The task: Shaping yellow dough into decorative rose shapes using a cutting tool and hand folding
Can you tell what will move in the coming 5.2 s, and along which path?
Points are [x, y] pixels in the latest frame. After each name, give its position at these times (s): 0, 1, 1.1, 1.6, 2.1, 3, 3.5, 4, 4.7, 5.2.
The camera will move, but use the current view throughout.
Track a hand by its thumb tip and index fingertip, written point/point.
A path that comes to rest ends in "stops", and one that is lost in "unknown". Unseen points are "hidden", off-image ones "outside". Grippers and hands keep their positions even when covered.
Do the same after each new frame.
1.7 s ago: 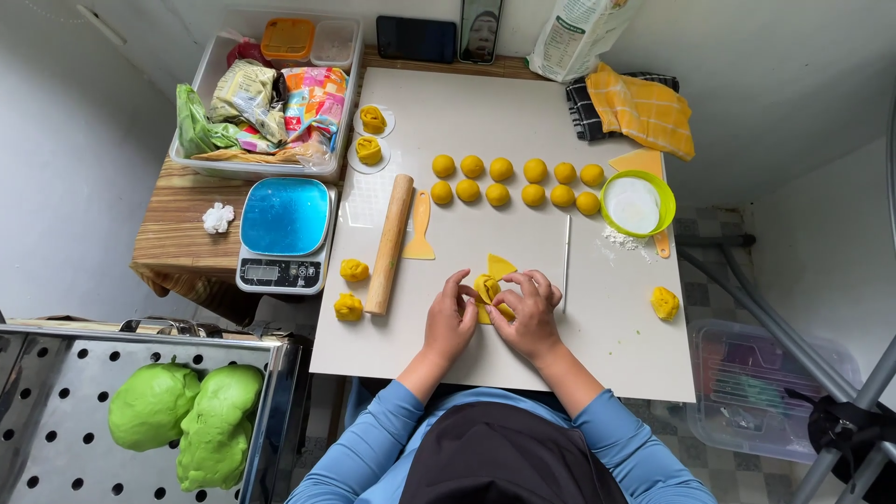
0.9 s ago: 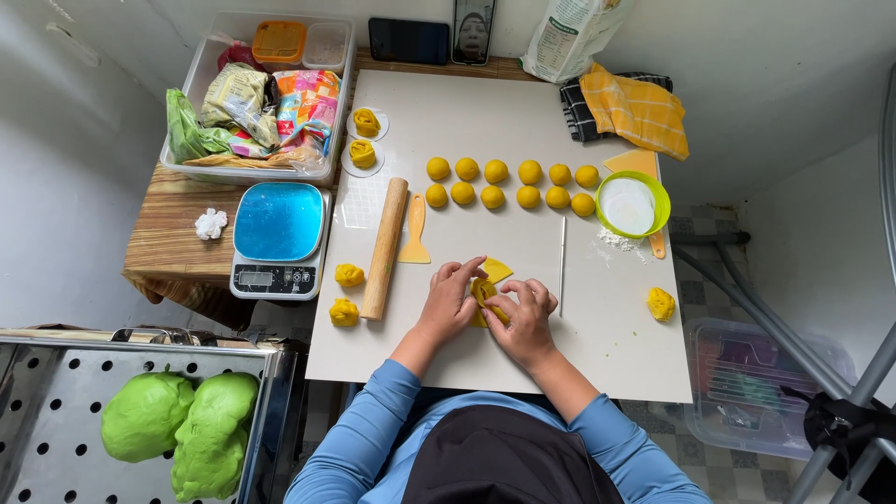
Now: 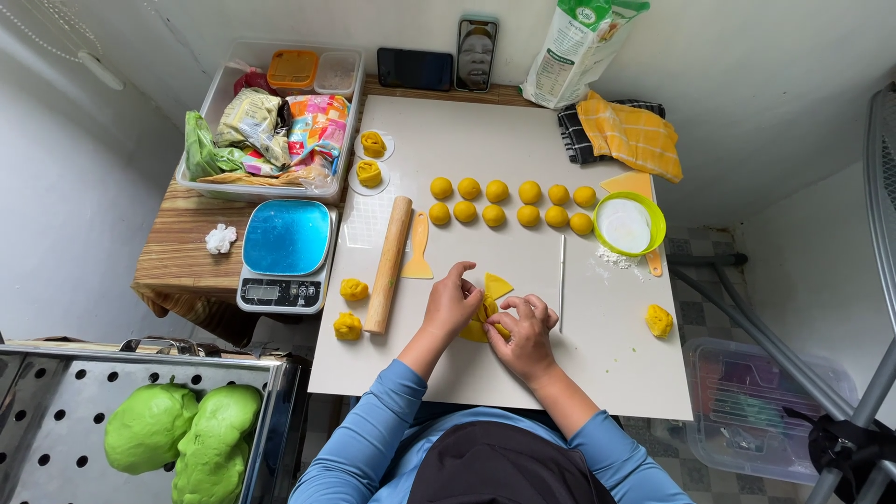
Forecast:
left hand: [479, 292]/[472, 266] [489, 285]/[489, 270] [486, 286]/[490, 272] [483, 297]/[489, 278] [482, 303]/[489, 275] [484, 338]/[462, 293] [490, 335]/[466, 297] [490, 334]/[467, 297] [491, 335]/[471, 295] [490, 311]/[483, 296]
right hand: [488, 325]/[493, 327] [486, 326]/[492, 327] [487, 325]/[493, 328] [484, 327]/[492, 332] [484, 330]/[489, 333] [502, 315]/[506, 323] [508, 309]/[510, 319] [510, 307]/[512, 316] [506, 307]/[506, 299] [493, 293]/[490, 296]

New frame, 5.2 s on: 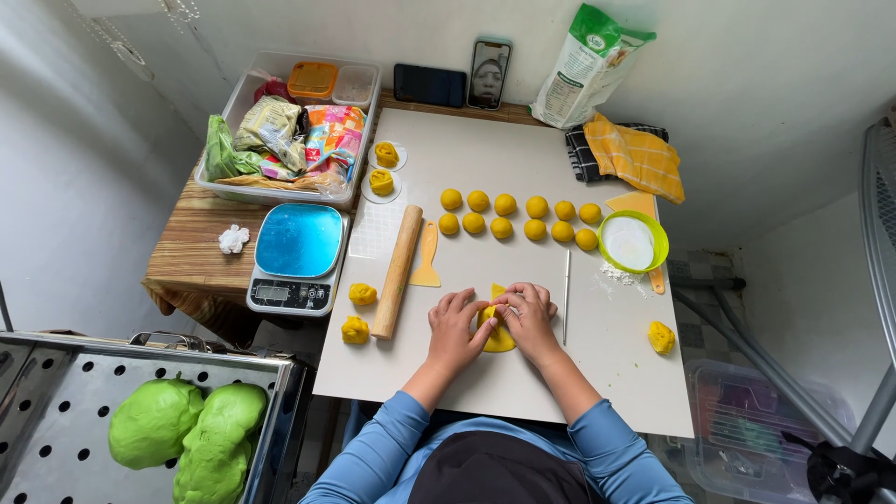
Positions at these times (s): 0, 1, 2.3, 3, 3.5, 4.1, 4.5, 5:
thin metal rod tool: [567, 297] [567, 297] [567, 297] [567, 297] [567, 297] [561, 299] [518, 300] [523, 299]
left hand: [495, 320]/[487, 305] [487, 305]/[484, 309] [483, 310]/[488, 309] [482, 311]/[489, 303] [482, 313]/[488, 304] [460, 301]/[481, 291] [467, 305]/[476, 273] [482, 327]/[483, 293]
right hand: [498, 303]/[494, 307] [492, 301]/[496, 307] [505, 304]/[496, 309] [504, 310]/[496, 312] [502, 306]/[497, 311] [570, 319]/[581, 326] [538, 308]/[551, 310] [530, 300]/[535, 302]

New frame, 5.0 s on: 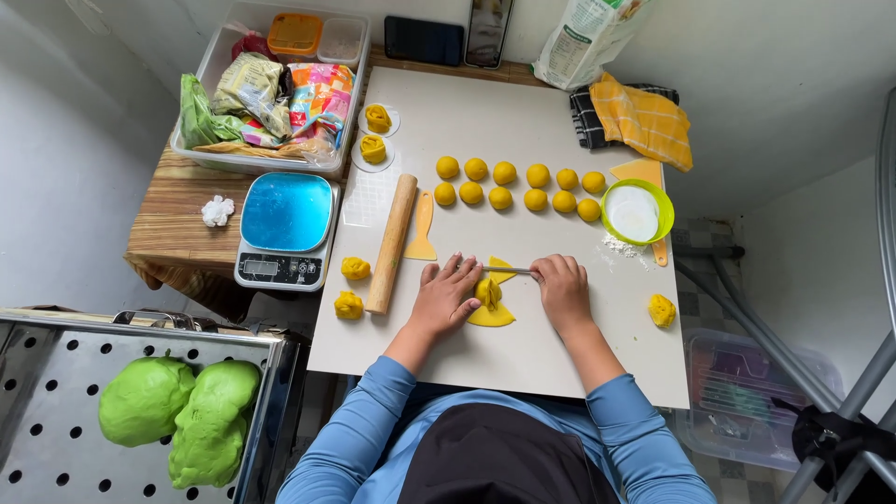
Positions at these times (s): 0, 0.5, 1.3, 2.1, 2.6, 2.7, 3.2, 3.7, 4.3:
thin metal rod tool: [524, 272] [524, 268] [515, 255] [513, 248] [508, 282] [508, 285] [508, 284] [517, 281] [527, 279]
left hand: [482, 301]/[483, 265] [487, 306]/[487, 268] [493, 291]/[481, 255] [496, 284]/[481, 246] [495, 294]/[491, 256] [493, 294]/[491, 255] [493, 290]/[496, 261] [510, 283]/[511, 252] [523, 269]/[521, 244]
right hand: [531, 273]/[536, 274] [534, 280]/[523, 264] [510, 273]/[506, 248] [504, 260]/[503, 238] [512, 289]/[517, 288] [511, 293]/[515, 293] [511, 291]/[511, 289] [523, 282]/[524, 285] [534, 273]/[538, 273]

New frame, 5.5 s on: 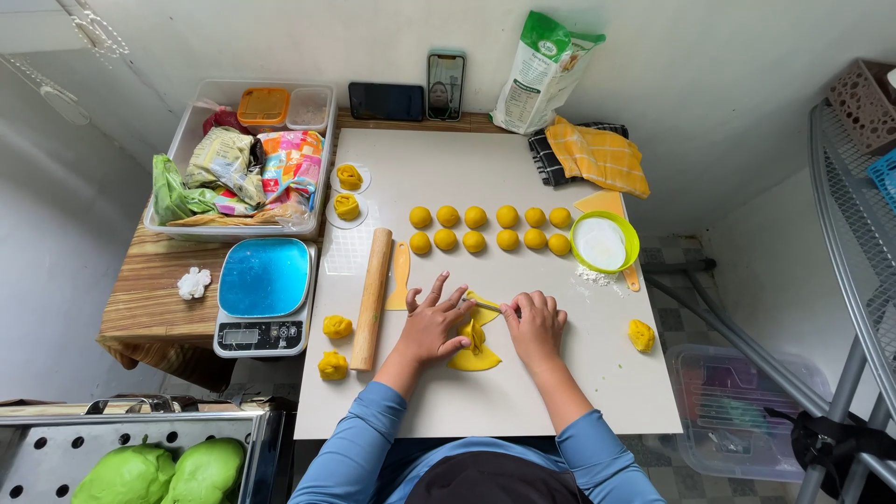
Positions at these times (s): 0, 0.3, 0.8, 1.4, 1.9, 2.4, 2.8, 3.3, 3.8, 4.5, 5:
thin metal rod tool: [498, 309] [499, 306] [487, 299] [482, 288] [509, 283] stops
left hand: [474, 340]/[477, 306] [479, 332]/[477, 295] [477, 334]/[465, 298] [480, 324]/[460, 282] [468, 312]/[456, 288] [457, 305]/[456, 294] [452, 305]/[455, 294] [451, 311]/[460, 288] [462, 319]/[466, 317] [464, 327]/[463, 327] [463, 325]/[473, 319]
right hand: [503, 307]/[515, 313] [504, 301]/[518, 310] [487, 300]/[498, 299] [485, 281]/[497, 284] [496, 283]/[510, 283] [497, 309]/[504, 309] [494, 305]/[496, 308] [483, 315]/[487, 310] [485, 322]/[491, 316] stops

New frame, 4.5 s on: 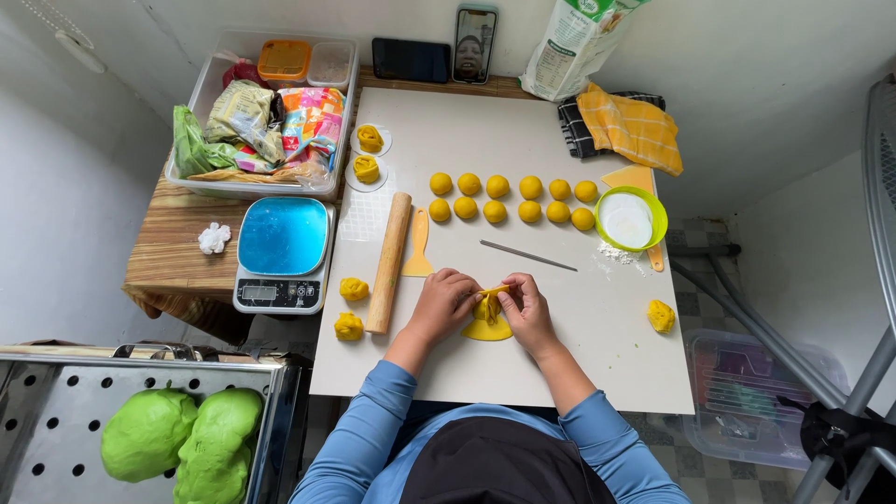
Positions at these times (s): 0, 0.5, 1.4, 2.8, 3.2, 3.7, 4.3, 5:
right hand: [501, 294]/[505, 285] [502, 294]/[504, 282] [498, 293]/[494, 294] stops

